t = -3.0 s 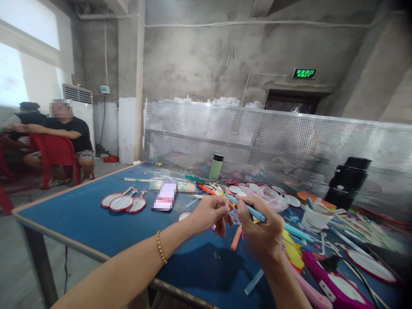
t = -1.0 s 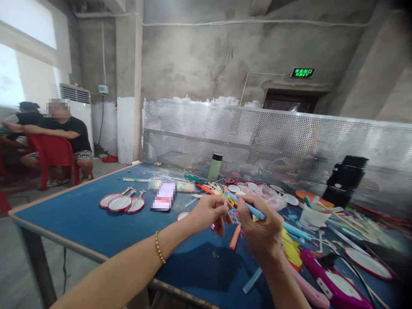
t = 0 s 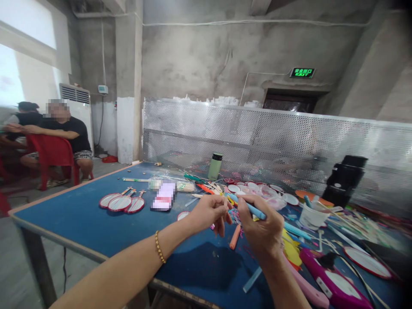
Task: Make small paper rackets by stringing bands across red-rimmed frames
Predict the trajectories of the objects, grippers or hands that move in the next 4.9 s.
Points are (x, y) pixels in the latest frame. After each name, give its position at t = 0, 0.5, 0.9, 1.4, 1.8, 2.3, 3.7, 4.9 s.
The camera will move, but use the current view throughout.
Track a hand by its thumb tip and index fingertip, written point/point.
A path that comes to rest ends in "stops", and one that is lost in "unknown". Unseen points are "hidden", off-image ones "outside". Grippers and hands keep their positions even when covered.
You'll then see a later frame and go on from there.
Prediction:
light blue marker pen: (248, 207) (247, 207) (245, 206) (248, 207) (247, 206) (246, 207) (222, 228) (228, 222)
small thin pale stick: (225, 201) (226, 201) (225, 201) (226, 201) (225, 200) (225, 200) (217, 194) (219, 196)
left hand: (231, 212)/(231, 214) (231, 213)/(230, 216) (232, 212)/(230, 216) (232, 211)/(232, 213) (230, 213)/(232, 214) (230, 212)/(232, 212) (220, 198)/(219, 207) (222, 204)/(223, 210)
right hand: (242, 200)/(237, 200) (240, 200)/(236, 201) (240, 200)/(235, 201) (240, 200)/(235, 200) (239, 200)/(235, 201) (240, 201)/(235, 203) (230, 224)/(225, 225) (235, 226)/(229, 227)

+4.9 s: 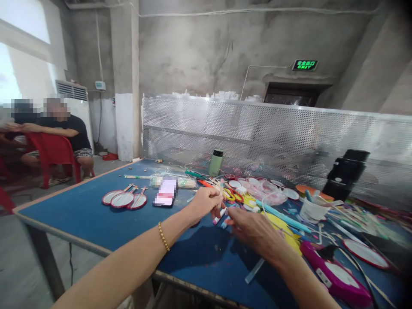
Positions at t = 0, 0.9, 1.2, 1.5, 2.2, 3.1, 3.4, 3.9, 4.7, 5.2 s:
left hand: (224, 200)/(225, 205) (233, 204)/(231, 208) (234, 206)/(230, 209) stops
right hand: (237, 220)/(231, 222) (245, 200)/(242, 197) (244, 201)/(242, 200) (243, 203)/(239, 201) stops

